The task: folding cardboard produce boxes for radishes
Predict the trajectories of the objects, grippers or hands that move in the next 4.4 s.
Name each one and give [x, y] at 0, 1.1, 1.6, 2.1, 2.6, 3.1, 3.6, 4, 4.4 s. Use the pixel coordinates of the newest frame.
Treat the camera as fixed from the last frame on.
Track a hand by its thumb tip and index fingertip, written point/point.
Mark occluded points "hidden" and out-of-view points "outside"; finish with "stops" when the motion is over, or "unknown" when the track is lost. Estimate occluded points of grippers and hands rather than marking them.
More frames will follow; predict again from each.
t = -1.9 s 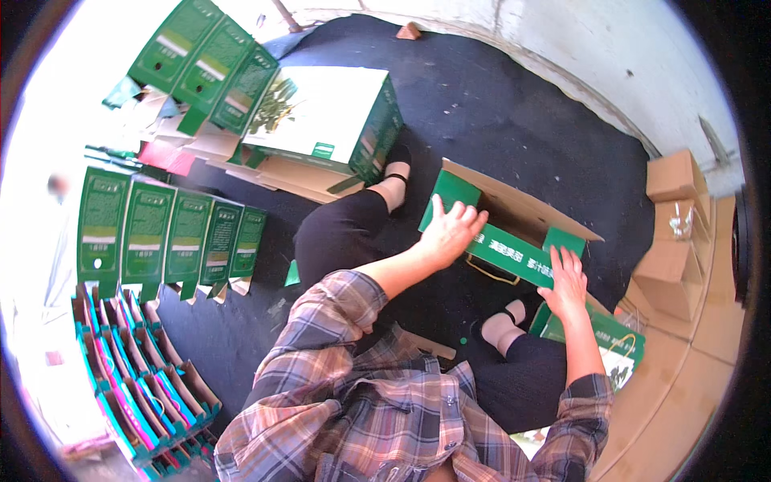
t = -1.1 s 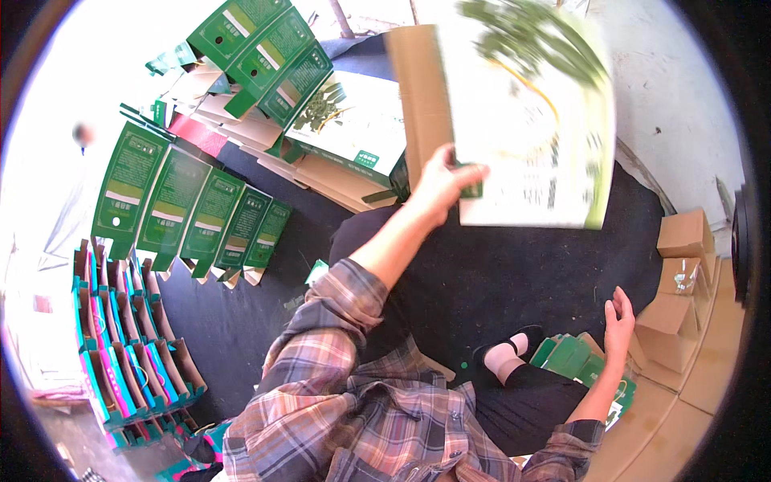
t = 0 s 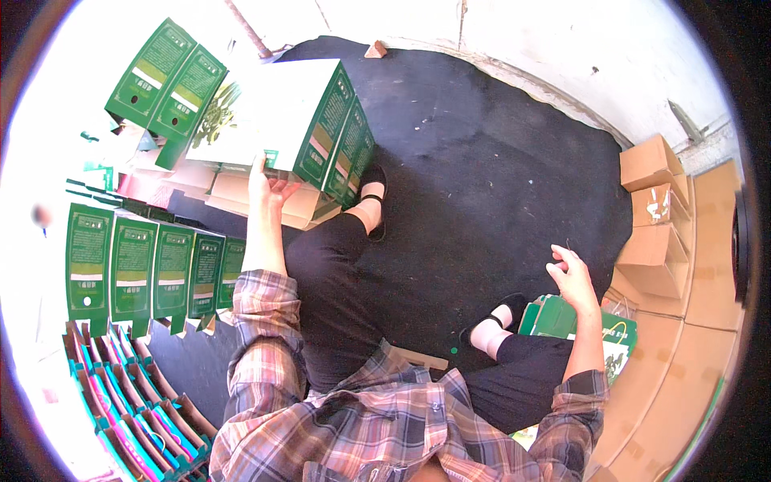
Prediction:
green and white radish box: [612, 359] [612, 359] [612, 359] [593, 386] [607, 392] [635, 390] [693, 319] [610, 207] [504, 203]
left hand: [258, 153]/[272, 159] [406, 249]/[423, 222] [407, 254]/[424, 229] [407, 254]/[422, 229] [407, 253]/[423, 228] [416, 258]/[430, 230] [418, 249]/[431, 220] [413, 174]/[405, 150] [354, 132]/[350, 123]
right hand: [550, 268]/[555, 245] [592, 253]/[596, 233] [526, 365]/[518, 362] [499, 390]/[492, 384] [529, 406]/[521, 397] [593, 422]/[590, 411] [646, 387]/[656, 382] [662, 292]/[670, 279] [622, 235]/[622, 221]

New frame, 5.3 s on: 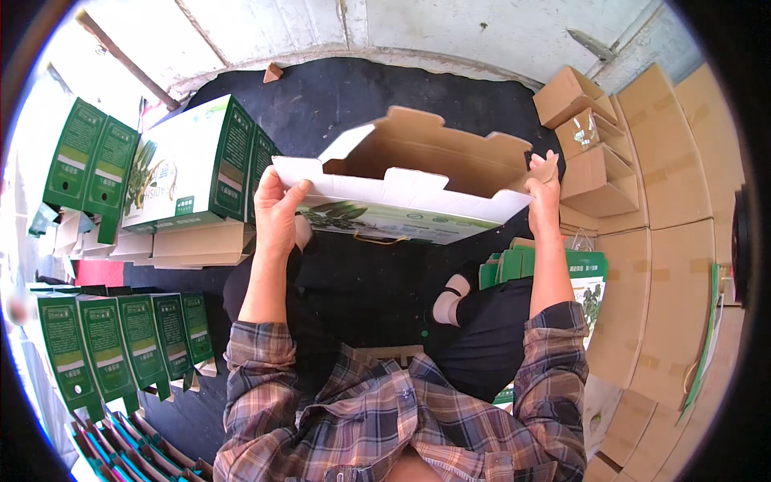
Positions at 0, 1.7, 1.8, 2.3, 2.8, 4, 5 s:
green and white radish box: [404, 187] [395, 201] [394, 199] [396, 204] [398, 207] [409, 200] [394, 206]
left hand: [306, 183]/[299, 167] [319, 215]/[307, 170] [319, 215]/[314, 169] [340, 218]/[343, 212] [338, 202]/[318, 159] [310, 195]/[313, 192] [316, 195]/[303, 190]
right hand: [529, 184]/[549, 153] [480, 186]/[470, 162] [465, 193]/[465, 154] [479, 177]/[478, 163] [458, 201]/[469, 164] [507, 192]/[498, 200] [489, 200]/[486, 198]

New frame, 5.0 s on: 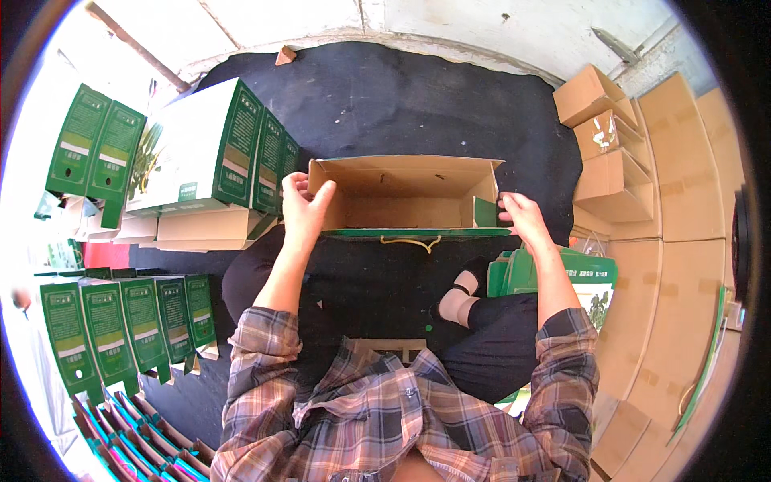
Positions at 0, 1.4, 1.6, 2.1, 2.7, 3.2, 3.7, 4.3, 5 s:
green and white radish box: [406, 199] [420, 203] [419, 197] [418, 198] [417, 198] [416, 191] [391, 104] [165, 109] [167, 134]
left hand: [326, 183]/[313, 176] [355, 208]/[346, 180] [353, 210]/[354, 188] [363, 230]/[369, 196] [374, 217]/[379, 192] [381, 224]/[384, 194] [361, 169]/[347, 152] [157, 142]/[173, 136] [143, 158]/[157, 162]
right hand: [505, 199]/[502, 196] [487, 199]/[489, 181] [477, 229]/[475, 199] [476, 238]/[467, 198] [478, 240]/[469, 198] [483, 229]/[481, 199] [487, 255]/[483, 233] [481, 250]/[477, 224] [478, 252]/[476, 226]

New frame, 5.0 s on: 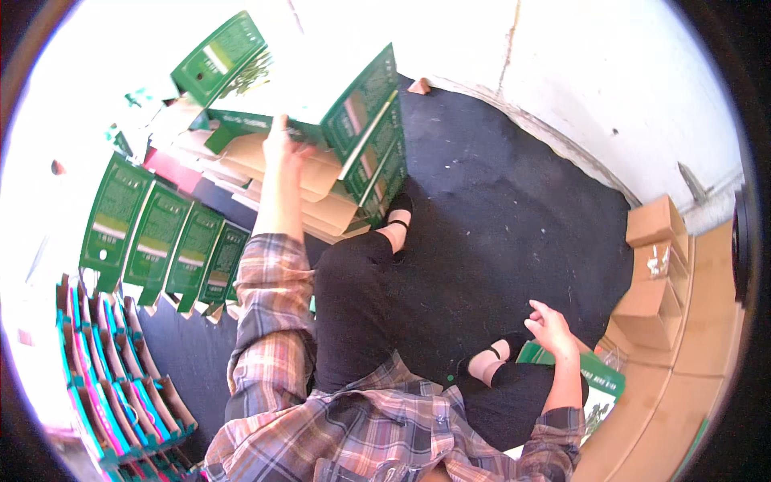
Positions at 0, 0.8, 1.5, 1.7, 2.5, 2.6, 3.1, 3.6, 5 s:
green and white radish box: [307, 102] [326, 90] [315, 92] stops
green and white radish box: [596, 404] [596, 404] [596, 404] [596, 404] [590, 420] [598, 422] [661, 381] [626, 239] [518, 242]
left hand: [283, 109]/[287, 121] [269, 106]/[261, 119] [444, 225]/[450, 219] [444, 230]/[450, 223] [451, 252]/[461, 241] [450, 255]/[461, 244] [452, 257]/[463, 241] [447, 215]/[449, 201] [446, 190]/[440, 179]
right hand: [528, 323]/[533, 301] [527, 311]/[534, 289] [534, 389]/[529, 387] [507, 395]/[503, 391] [542, 435]/[539, 423] [558, 437]/[555, 425] [606, 412]/[609, 408] [641, 316]/[648, 307] [595, 263]/[625, 261]

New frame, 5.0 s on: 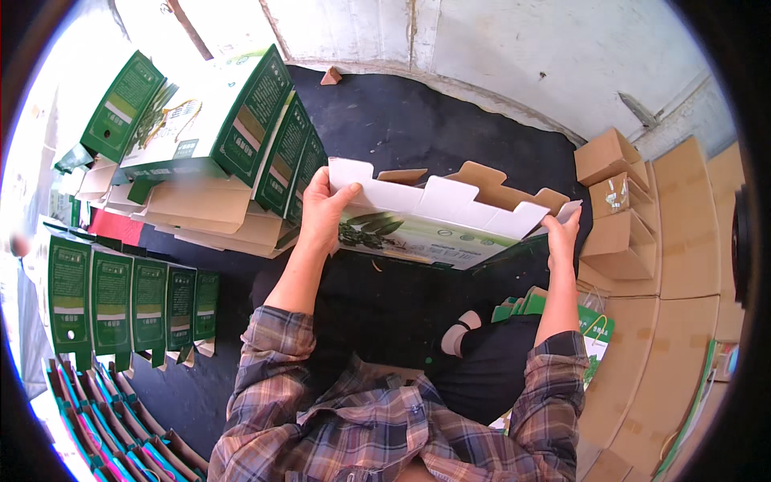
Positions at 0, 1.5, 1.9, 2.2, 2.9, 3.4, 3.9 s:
green and white radish box: [448, 219] [442, 214] [442, 215] [440, 217] [441, 227] stops
left hand: [359, 183]/[352, 173] [374, 210]/[354, 174] [373, 215]/[359, 170] [375, 217]/[366, 169] [377, 214]/[377, 209] [386, 209]/[380, 170] [388, 215]/[380, 179]
right hand: [546, 216]/[579, 207] [544, 218]/[557, 183] [534, 215]/[537, 186] [504, 220]/[507, 186] [520, 212]/[519, 205] [492, 238]/[511, 202] [492, 236]/[512, 208]

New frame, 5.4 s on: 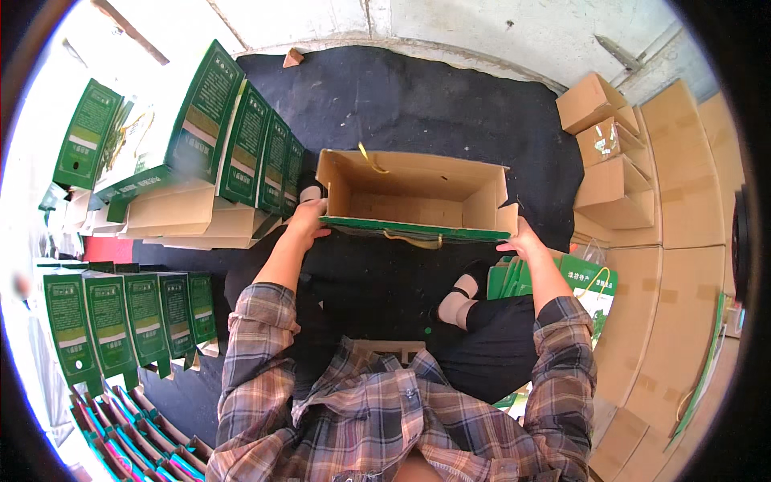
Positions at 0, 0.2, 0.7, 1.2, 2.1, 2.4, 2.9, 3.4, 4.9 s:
left hand: [325, 197]/[331, 200] [313, 178]/[318, 174] [379, 183]/[373, 163] [346, 179]/[330, 160] [324, 201]/[331, 158] [331, 205]/[348, 161] [367, 221]/[343, 174] [351, 202]/[347, 177] [405, 227]/[388, 193]
right hand: [497, 223]/[493, 218] [501, 219]/[496, 215] [511, 208]/[507, 215] [507, 222]/[506, 220] [503, 225]/[507, 201] [494, 217]/[500, 190] [484, 198]/[486, 186] [485, 204]/[489, 187] [507, 205]/[509, 176]

